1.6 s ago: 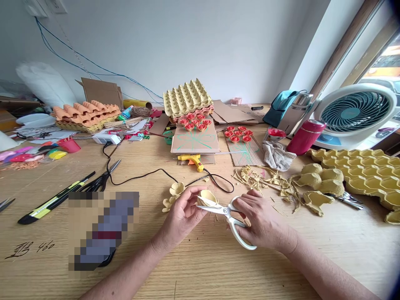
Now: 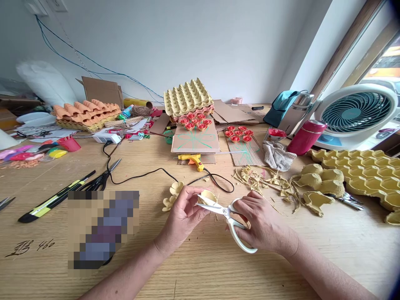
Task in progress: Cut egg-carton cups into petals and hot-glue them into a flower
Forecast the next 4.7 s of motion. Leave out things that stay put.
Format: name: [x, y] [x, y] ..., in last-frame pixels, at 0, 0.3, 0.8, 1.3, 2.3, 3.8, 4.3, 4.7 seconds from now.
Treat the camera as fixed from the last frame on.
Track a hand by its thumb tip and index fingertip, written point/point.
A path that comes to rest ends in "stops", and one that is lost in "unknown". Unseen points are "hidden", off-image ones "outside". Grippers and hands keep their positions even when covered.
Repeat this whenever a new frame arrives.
white-handled scissors: [232, 217] [233, 218] [233, 215] [235, 218] [233, 218] [245, 202] [256, 198] [258, 199]
round egg-carton cup: [208, 198] [207, 198] [208, 199] [208, 199] [208, 199] [201, 195] [203, 200] [198, 198]
left hand: [211, 209]/[204, 195] [208, 207]/[202, 192] [211, 207]/[207, 193] [210, 210]/[206, 194] [212, 210]/[200, 188] [201, 201]/[201, 185] [196, 199]/[206, 186] [191, 193]/[204, 187]
right hand: [230, 223]/[239, 222] [230, 223]/[241, 223] [230, 221]/[239, 218] [230, 224]/[241, 222] [230, 225]/[239, 222] [235, 205]/[245, 214] [256, 193]/[247, 211] [260, 192]/[248, 216]

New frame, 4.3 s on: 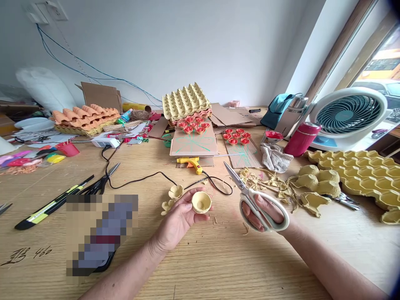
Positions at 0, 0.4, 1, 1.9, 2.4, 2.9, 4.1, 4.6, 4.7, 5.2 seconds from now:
white-handled scissors: [253, 200] [255, 201] [234, 239] [211, 217] [250, 227] [256, 195] stops
round egg-carton cup: [201, 203] [196, 201] [181, 187] [180, 187] [194, 198] [207, 206] [199, 200] [158, 187] stops
yellow hot glue gun: [190, 163] [190, 163] [190, 163] [190, 163] [190, 163] [190, 163] [190, 163] [189, 162] [189, 162] [199, 167]
left hand: [194, 202]/[204, 189] [190, 196]/[202, 190] [174, 184]/[185, 177] [173, 183]/[185, 178] [190, 197]/[197, 186] [210, 217]/[207, 198] [201, 210]/[200, 194] [157, 191]/[160, 181] [159, 192]/[160, 183] [172, 212]/[173, 204]
right hand: [254, 195]/[245, 214] [257, 194]/[246, 219] [234, 242]/[241, 243] [212, 217]/[220, 215] [252, 227]/[261, 233] [257, 200]/[263, 201] [223, 211]/[224, 219] [197, 169]/[199, 167] [192, 167]/[197, 165] [203, 173]/[206, 170]

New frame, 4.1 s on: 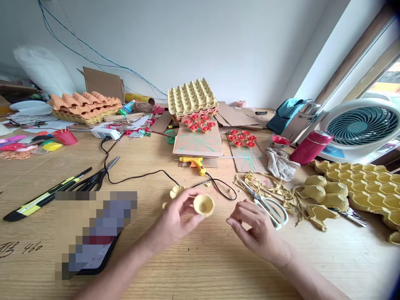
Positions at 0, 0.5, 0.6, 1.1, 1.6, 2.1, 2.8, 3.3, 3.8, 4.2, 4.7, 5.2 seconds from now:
round egg-carton cup: [204, 205] [159, 186] stops
yellow hot glue gun: [193, 162] [193, 161] [192, 161] [202, 168] [219, 177] [231, 182] [234, 205] [237, 200] [227, 209] [239, 199] [233, 205] [231, 215]
four-petal egg-carton cup: [165, 206] [165, 206] [165, 206] [168, 211] [177, 209] [191, 217] [194, 215] [202, 221] [209, 232] [204, 217] [204, 224] [213, 231]
left hand: [205, 216]/[205, 198] [158, 190]/[161, 179] [159, 191]/[162, 181] [173, 213]/[174, 205] [181, 214]/[181, 205] [198, 229]/[199, 211] [201, 227]/[200, 209] [210, 234]/[203, 216] [214, 245]/[210, 229] [195, 224]/[210, 219] [213, 236]/[208, 222] [214, 232]/[210, 221]
right hand: [229, 219]/[229, 227] [200, 170]/[202, 168] [195, 167]/[200, 165] [206, 174]/[209, 171] [220, 192]/[221, 190] [232, 207]/[225, 193] [238, 225]/[229, 221] [226, 221]/[225, 217] [213, 221]/[217, 225] [226, 206]/[227, 212] [218, 218]/[220, 224] [217, 225]/[220, 227]

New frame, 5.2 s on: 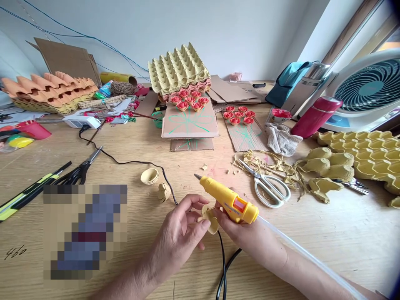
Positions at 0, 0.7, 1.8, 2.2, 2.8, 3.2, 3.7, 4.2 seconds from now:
yellow hot glue gun: [229, 199] [228, 205] [228, 191] [223, 197] [226, 191] [225, 192] [229, 196] [228, 202]
four-petal egg-carton cup: [210, 218] [208, 216] [206, 208] [202, 212] [211, 213] [211, 218] [204, 206] [205, 209]
left hand: [212, 220]/[207, 206] [205, 215]/[207, 208] [203, 207]/[203, 202] [197, 208]/[203, 206] [209, 213]/[209, 209] [209, 219]/[209, 212] [206, 208]/[200, 202] [206, 211]/[204, 208]
right hand: [215, 210]/[219, 212] [217, 209]/[220, 213] [211, 204]/[216, 204] [208, 209]/[212, 212] [215, 206]/[218, 207] [212, 206]/[216, 208] [208, 212]/[210, 202] [211, 210]/[214, 208]

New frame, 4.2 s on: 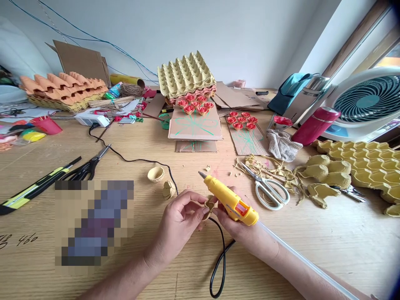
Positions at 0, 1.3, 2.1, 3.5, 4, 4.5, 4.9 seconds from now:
yellow hot glue gun: [230, 201] [222, 199] [229, 202] [235, 212] stops
four-petal egg-carton cup: [209, 207] [208, 209] [208, 209] [189, 191] [192, 193] stops
left hand: [210, 208]/[207, 205] [206, 205]/[211, 203] [205, 210]/[211, 207] [186, 200]/[189, 196] [185, 203]/[190, 201] stops
right hand: [214, 208]/[216, 206] [212, 207]/[216, 206] [213, 209]/[215, 205] [240, 231]/[222, 241] [241, 233]/[221, 238] [239, 233]/[225, 240] [234, 236]/[226, 239]

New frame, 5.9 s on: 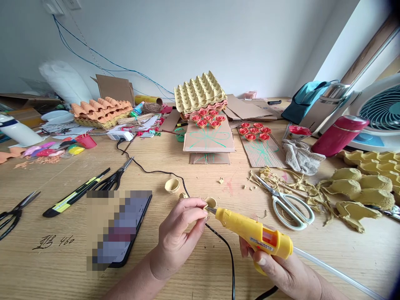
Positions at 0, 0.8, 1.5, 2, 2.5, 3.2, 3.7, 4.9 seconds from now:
yellow hot glue gun: [255, 233] [254, 234] [254, 232] [254, 232] [254, 232] [254, 232] [254, 233] [257, 219]
left hand: [200, 216]/[208, 218] [200, 215]/[210, 217] [200, 215]/[209, 217] [201, 216]/[209, 218] [200, 215]/[209, 217] [201, 216]/[209, 217] [201, 215]/[209, 216] [202, 212]/[207, 205]
right hand: [253, 256]/[245, 259] [254, 256]/[247, 260] [253, 253]/[249, 259] [252, 254]/[250, 260] [252, 254]/[251, 260] [253, 254]/[251, 262] [252, 254]/[250, 260] [268, 225]/[251, 248]

